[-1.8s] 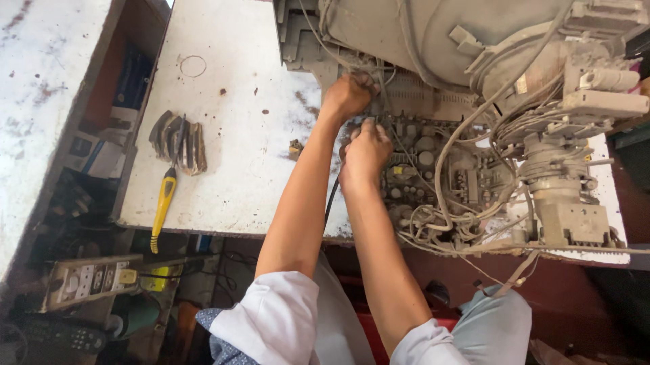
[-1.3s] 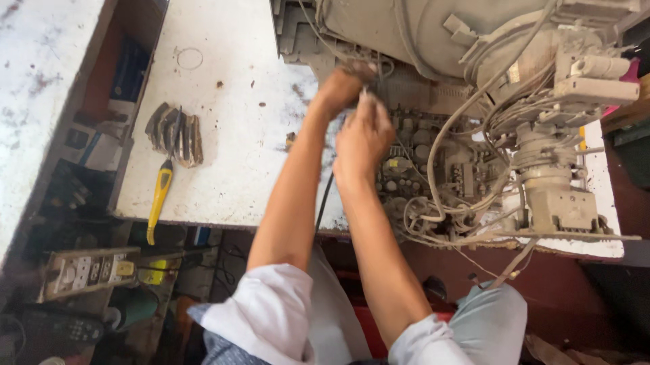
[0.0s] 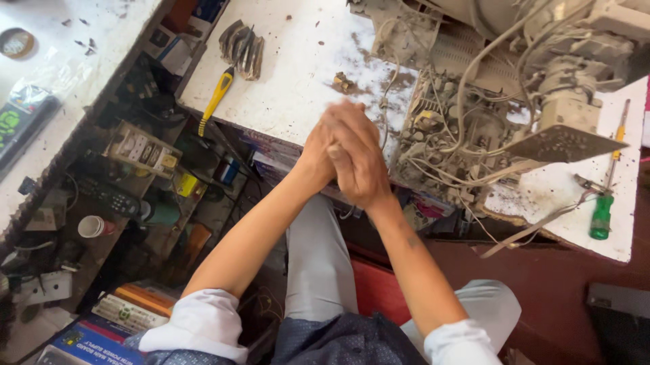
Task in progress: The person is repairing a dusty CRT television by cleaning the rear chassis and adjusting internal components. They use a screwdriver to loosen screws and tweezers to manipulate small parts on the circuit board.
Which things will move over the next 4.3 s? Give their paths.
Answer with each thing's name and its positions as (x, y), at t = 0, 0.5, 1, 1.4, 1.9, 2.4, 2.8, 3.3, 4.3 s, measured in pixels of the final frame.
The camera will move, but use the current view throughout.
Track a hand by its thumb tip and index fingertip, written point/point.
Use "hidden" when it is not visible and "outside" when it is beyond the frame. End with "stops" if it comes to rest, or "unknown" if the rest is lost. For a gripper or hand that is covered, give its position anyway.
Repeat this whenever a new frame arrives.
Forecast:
left hand: (360, 133)/(364, 108) (400, 39)/(377, 32) (346, 34)/(344, 40) (366, 19)/(375, 14) outside/(356, 13) (372, 55)/(377, 51) (383, 54)/(393, 38) (376, 40)/(379, 54) (359, 93)/(361, 85)
right hand: (338, 142)/(333, 117) (362, 132)/(357, 133) (359, 132)/(356, 134) (358, 135)/(355, 135) stops

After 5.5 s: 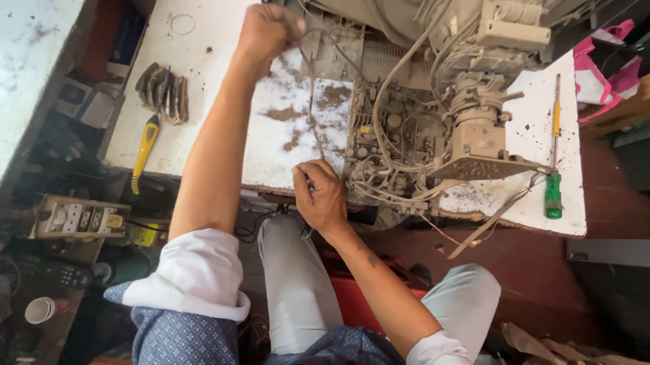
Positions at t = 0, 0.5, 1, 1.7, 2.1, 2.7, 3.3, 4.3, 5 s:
grey power cord: (312, 120) (316, 136) (316, 136) (316, 136) (296, 159) (259, 183) stops
left hand: (302, 22)/(298, 28) (252, 78)/(252, 40) (344, 238)/(337, 228) (362, 236)/(379, 234) (311, 213)/(299, 200) (278, 224)/(267, 208) (310, 243)/(307, 228) (393, 258)/(396, 247) (253, 266)/(243, 247)
right hand: (296, 170)/(296, 171) (288, 179)/(292, 161) (376, 263)/(383, 239) (395, 254)/(394, 243) (477, 226)/(480, 219) (444, 205)/(445, 202) (437, 208)/(437, 203) (439, 213)/(436, 200) (251, 115)/(247, 109)

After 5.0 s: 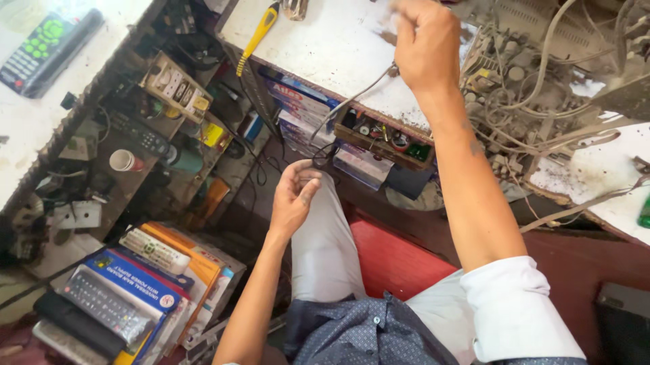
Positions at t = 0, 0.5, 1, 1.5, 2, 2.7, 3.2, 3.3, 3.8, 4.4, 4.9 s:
wooden tool drawer: (384, 140) (384, 140) (379, 138) (381, 157) (380, 163) (380, 170) stops
small dusting brush: hidden hidden hidden (409, 182) (409, 182) (424, 185) (413, 193) (411, 193) (413, 190) (417, 181) (407, 161)
loop of thin red wire: hidden hidden hidden hidden hidden (427, 188) (410, 173) (408, 171) hidden hidden hidden
left hand: (317, 182)/(311, 163) (370, 197)/(356, 170) (374, 172)/(378, 162) (371, 189)/(378, 190) (374, 198)/(382, 197) (376, 201)/(378, 196) (375, 202)/(376, 198) stops
right hand: (397, 9)/(396, 2) (392, 191)/(390, 185) (388, 159)/(392, 146) (380, 205)/(382, 199) (397, 203)/(409, 184) (434, 184)/(435, 184) (420, 172)/(421, 167) (412, 176)/(413, 175) (403, 207)/(414, 184) (419, 195)/(422, 181) (401, 199)/(402, 201)

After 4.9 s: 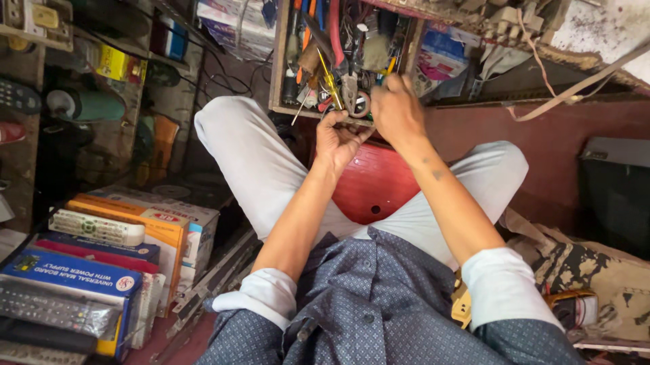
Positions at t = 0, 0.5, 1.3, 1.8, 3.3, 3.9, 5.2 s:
wooden tool drawer: (343, 61) (345, 60) (346, 57) (342, 59) (333, 16) hidden hidden
metal tweezers: hidden hidden hidden hidden (450, 99) (440, 111) (425, 63)
left hand: (345, 113)/(351, 102) (342, 116)/(348, 102) (345, 118)/(348, 109) (344, 119)/(343, 114) (345, 11)/outside (402, 63)/(417, 74) (368, 64)/(372, 59)
right hand: (375, 98)/(377, 99) (375, 93)/(375, 94) (378, 97)/(379, 86) (375, 97)/(378, 93) (474, 106)/(471, 101) (441, 112)/(446, 101) (419, 49)/(430, 45)

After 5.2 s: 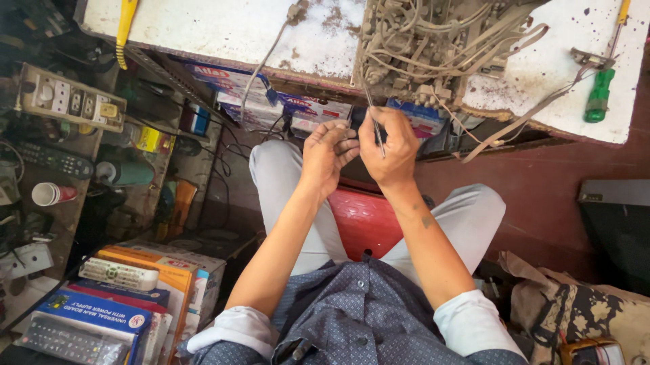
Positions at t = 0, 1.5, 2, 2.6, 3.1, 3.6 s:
metal tweezers: (375, 124) (407, 154) (407, 146) (399, 163) (408, 162) (405, 133)
left hand: (341, 128)/(345, 124) (375, 105)/(410, 109) (371, 102)/(404, 105) (380, 110)/(403, 115) unknown
right hand: (369, 115)/(375, 111) (400, 148)/(410, 143) (399, 135)/(405, 131) (390, 152)/(396, 148) (400, 157)/(404, 149) (398, 125)/(408, 118)

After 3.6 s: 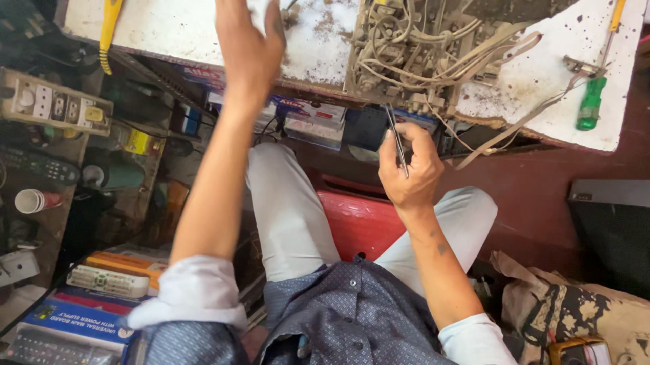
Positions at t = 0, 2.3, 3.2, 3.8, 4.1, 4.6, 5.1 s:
metal tweezers: (397, 141) (499, 157) (471, 91) (526, 132) (468, 148) (466, 148) (462, 154)
right hand: (390, 133)/(400, 126) (488, 156)/(496, 145) (458, 105)/(462, 92) (510, 130)/(520, 130) (464, 146)/(472, 144) (456, 141)/(468, 139) (452, 143)/(463, 143)

